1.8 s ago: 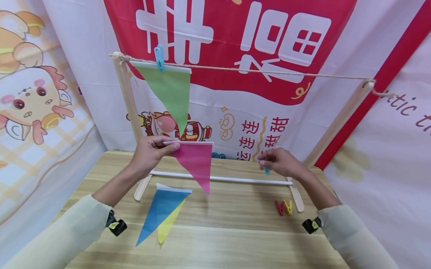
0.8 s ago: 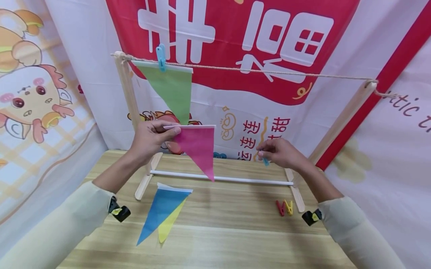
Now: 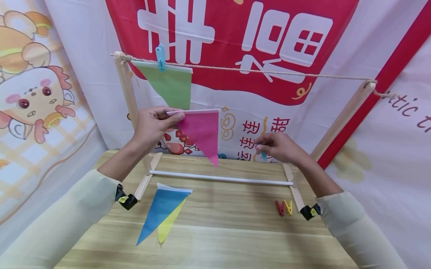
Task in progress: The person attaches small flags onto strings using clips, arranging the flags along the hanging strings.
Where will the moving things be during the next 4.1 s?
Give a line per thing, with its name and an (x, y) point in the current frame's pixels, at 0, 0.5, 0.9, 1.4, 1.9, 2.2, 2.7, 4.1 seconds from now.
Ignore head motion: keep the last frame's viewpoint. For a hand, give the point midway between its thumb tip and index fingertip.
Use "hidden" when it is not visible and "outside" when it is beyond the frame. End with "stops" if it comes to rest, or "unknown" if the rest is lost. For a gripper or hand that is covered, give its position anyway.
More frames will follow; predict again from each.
pink triangular flag: (204, 130) (209, 126) (212, 121) (217, 118) (219, 114) (220, 112) (223, 105) (224, 98)
light blue clothespin: (264, 155) (265, 148) (264, 144) (263, 137) (261, 130) (258, 124) (258, 117) (249, 87)
left hand: (180, 113) (184, 106) (189, 100) (193, 96) (194, 91) (196, 88) (197, 81) (199, 75)
right hand: (251, 147) (252, 140) (252, 136) (250, 130) (247, 121) (244, 115) (244, 107) (238, 74)

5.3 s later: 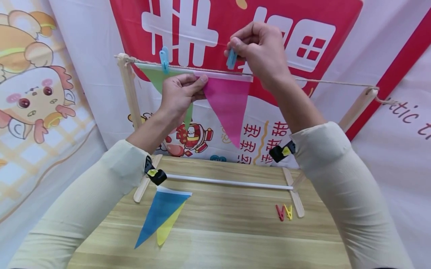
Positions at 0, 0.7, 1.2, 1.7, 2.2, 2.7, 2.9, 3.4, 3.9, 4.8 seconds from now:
light blue clothespin: (232, 59) (224, 67) stops
left hand: (203, 76) (202, 75) (203, 74) (203, 75) (202, 75) (201, 79) (198, 80) (194, 84) (198, 87) (199, 96)
right hand: (226, 38) (217, 49) (216, 53) (216, 55) (217, 56) (223, 54) (228, 51) (235, 51) (238, 61) (238, 81)

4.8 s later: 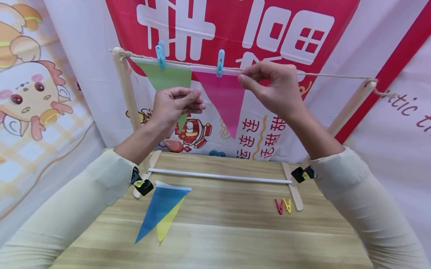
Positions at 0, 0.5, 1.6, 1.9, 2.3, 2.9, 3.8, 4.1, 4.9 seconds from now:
left hand: (197, 91) (195, 100) (195, 115) (194, 117) (192, 121) (191, 128) (188, 136) (187, 139) (184, 145)
right hand: (236, 76) (241, 91) (244, 113) (245, 118) (247, 123) (250, 132) (251, 141) (252, 143) (253, 152)

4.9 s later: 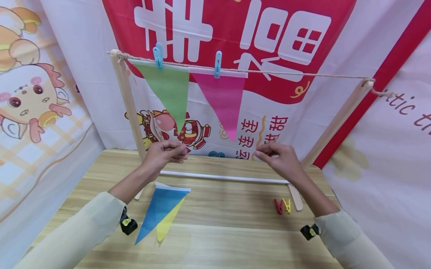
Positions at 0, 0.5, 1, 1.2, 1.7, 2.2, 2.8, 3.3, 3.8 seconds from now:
left hand: (182, 146) (182, 148) (179, 151) (177, 152) (176, 156) (175, 160) (175, 166) (172, 170) (171, 173)
right hand: (252, 153) (253, 156) (254, 159) (255, 161) (256, 166) (258, 171) (261, 179) (264, 185) (270, 193)

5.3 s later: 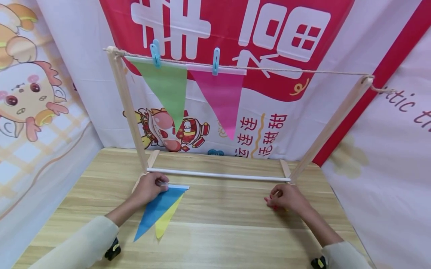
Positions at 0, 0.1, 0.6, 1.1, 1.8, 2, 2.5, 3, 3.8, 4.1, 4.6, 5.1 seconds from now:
blue triangular flag: (158, 205) (158, 205) (160, 205) (158, 206) (159, 203) (161, 203) (164, 201) (167, 193) (177, 172) (179, 168) (184, 161) (190, 156)
red clothespin: (273, 202) (272, 201) (269, 199) (266, 198) (265, 197) (265, 197) (265, 197) (268, 195) (272, 186) (273, 182) (273, 172) (273, 164)
left hand: (166, 184) (166, 185) (166, 186) (165, 187) (165, 182) (167, 183) (170, 184) (172, 175) (175, 160) (177, 155) (180, 148) (187, 143)
right hand: (266, 199) (264, 199) (260, 201) (257, 201) (256, 197) (256, 197) (256, 196) (257, 189) (260, 180) (261, 176) (261, 167) (261, 158)

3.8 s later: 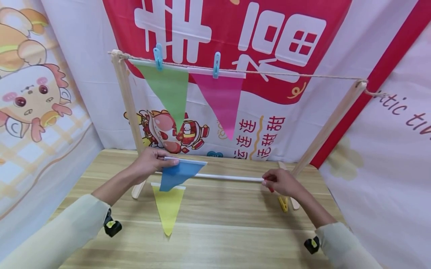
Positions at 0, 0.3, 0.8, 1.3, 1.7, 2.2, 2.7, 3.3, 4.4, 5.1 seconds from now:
blue triangular flag: (177, 173) (180, 168) (185, 161) (191, 156) (197, 153) (202, 150) (204, 152) (211, 136) (229, 122) (240, 115)
red clothespin: (270, 187) (271, 183) (271, 173) (271, 165) (272, 160) (273, 158) (273, 156) (273, 150) (276, 132) (280, 120)
left hand: (175, 161) (177, 155) (181, 149) (187, 144) (192, 140) (196, 137) (198, 138) (203, 123) (219, 106) (228, 98)
right hand: (258, 181) (259, 177) (259, 168) (259, 160) (261, 154) (260, 152) (261, 150) (261, 144) (263, 124) (265, 113)

